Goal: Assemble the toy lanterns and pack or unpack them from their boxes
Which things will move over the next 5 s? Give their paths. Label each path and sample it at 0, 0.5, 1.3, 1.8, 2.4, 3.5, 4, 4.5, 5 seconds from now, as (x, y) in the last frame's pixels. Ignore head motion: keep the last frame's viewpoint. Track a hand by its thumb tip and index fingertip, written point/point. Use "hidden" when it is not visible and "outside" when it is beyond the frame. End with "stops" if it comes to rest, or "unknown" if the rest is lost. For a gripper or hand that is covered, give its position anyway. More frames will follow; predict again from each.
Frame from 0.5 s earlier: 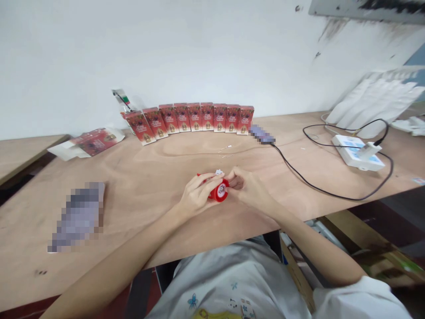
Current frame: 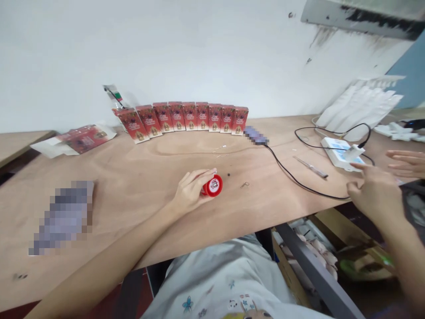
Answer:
clear-handled screwdriver: (312, 168) (305, 166) (264, 189) (255, 194) (255, 187) (255, 186) (255, 198) (262, 197) (254, 195)
left hand: (217, 194)/(216, 175) (217, 193)/(214, 175) (217, 194)/(214, 175) (220, 198)/(216, 179) (220, 205)/(219, 185) (218, 205)/(217, 192) (218, 205)/(215, 186) (219, 202)/(216, 180) (217, 202)/(219, 178)
right hand: (349, 177)/(350, 164) (308, 171)/(310, 171) (251, 192)/(278, 187) (243, 194)/(258, 196) (244, 188)/(259, 188) (248, 186)/(260, 186) (243, 200)/(258, 201) (248, 198)/(267, 200) (240, 197)/(254, 193)

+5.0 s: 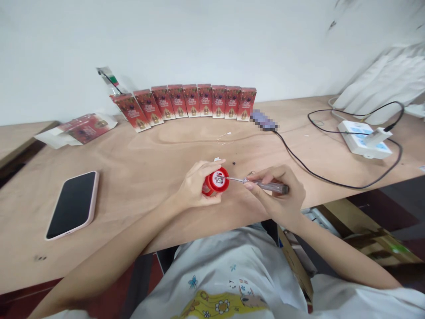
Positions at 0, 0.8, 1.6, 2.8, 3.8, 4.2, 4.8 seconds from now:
red toy lantern: (216, 181) (213, 180) (212, 178) (213, 175) (212, 173) (206, 169) (201, 171)
clear-handled screwdriver: (262, 185) (255, 174) (257, 185) (249, 175) (241, 171) (225, 146) (231, 157)
left hand: (221, 191)/(223, 167) (219, 190)/(217, 174) (221, 188)/(215, 176) (220, 191)/(214, 171) (219, 188)/(211, 170) (213, 177)/(208, 157) (213, 178)/(205, 160)
right hand: (246, 187)/(261, 183) (249, 167)/(253, 178) (246, 186)/(253, 187) (232, 181)/(244, 182) (229, 174)/(236, 176) (207, 153)/(215, 151) (214, 162)/(219, 158)

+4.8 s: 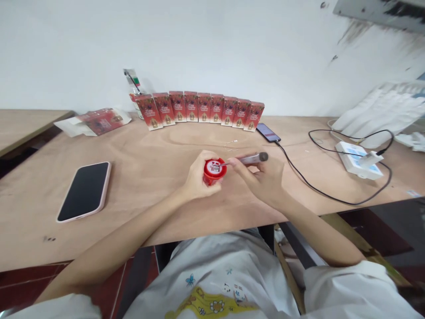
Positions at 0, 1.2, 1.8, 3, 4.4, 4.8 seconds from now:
clear-handled screwdriver: (244, 160) (244, 155) (251, 159) (223, 150) (216, 153) (217, 151)
left hand: (223, 179)/(219, 161) (223, 175)/(215, 158) (224, 179)/(217, 162) (222, 175)/(220, 165) (218, 172)/(222, 167) (219, 172)/(220, 165)
right hand: (230, 164)/(233, 161) (231, 157)/(232, 157) (233, 163)/(234, 159) (210, 162)/(218, 158) (237, 159)/(235, 159) (232, 163)/(229, 163)

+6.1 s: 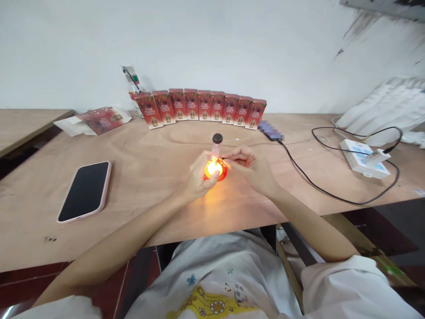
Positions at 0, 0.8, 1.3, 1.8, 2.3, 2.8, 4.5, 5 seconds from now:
red toy lantern: (214, 170) (217, 173) (217, 173) (217, 173) (216, 170) (217, 171) (212, 164) (215, 162)
clear-handled screwdriver: (216, 149) (224, 153) (227, 153) (227, 153) (224, 148) (226, 150) hidden hidden
left hand: (220, 171)/(220, 163) (223, 173)/(222, 166) (223, 174)/(222, 167) (223, 173)/(222, 167) (223, 171)/(221, 165) (222, 171)/(220, 166) (217, 174)/(212, 156) (222, 169)/(216, 147)
right hand: (225, 162)/(222, 159) (225, 168)/(220, 170) (226, 165)/(222, 170) (224, 166)/(222, 170) (222, 165)/(222, 168) (230, 158)/(224, 160) unknown

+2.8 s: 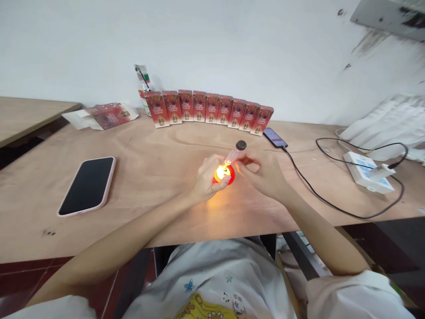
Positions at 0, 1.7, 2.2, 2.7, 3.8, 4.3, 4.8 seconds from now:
red toy lantern: (224, 175) (219, 167) (222, 165) (219, 160) (210, 155) (212, 158) (216, 161)
small white battery cover: hidden (233, 168) (233, 168) (233, 168) (226, 166) (227, 162) (233, 159)
left hand: (230, 175)/(227, 170) (223, 178)/(220, 159) (227, 173)/(224, 150) (229, 169)/(214, 142) (219, 160)/(208, 142) (219, 164)/(213, 145) (221, 167)/(217, 150)

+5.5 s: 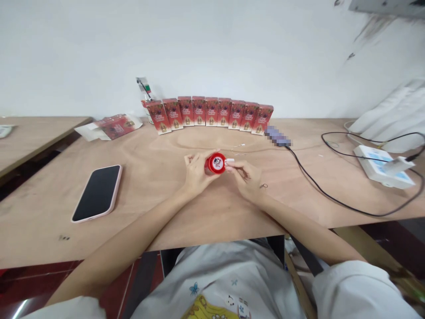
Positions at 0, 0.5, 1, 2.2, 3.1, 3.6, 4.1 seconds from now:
red toy lantern: (215, 163) (219, 166) (221, 167) (220, 166) (223, 156) (218, 167) (218, 166)
small white battery cover: (229, 162) (226, 166) stops
right hand: (229, 169)/(225, 165) (227, 170)/(225, 171) (224, 172)/(225, 177) (216, 180)/(224, 166) (228, 163)/(236, 156) (226, 171)/(230, 164) (237, 158)/(238, 154)

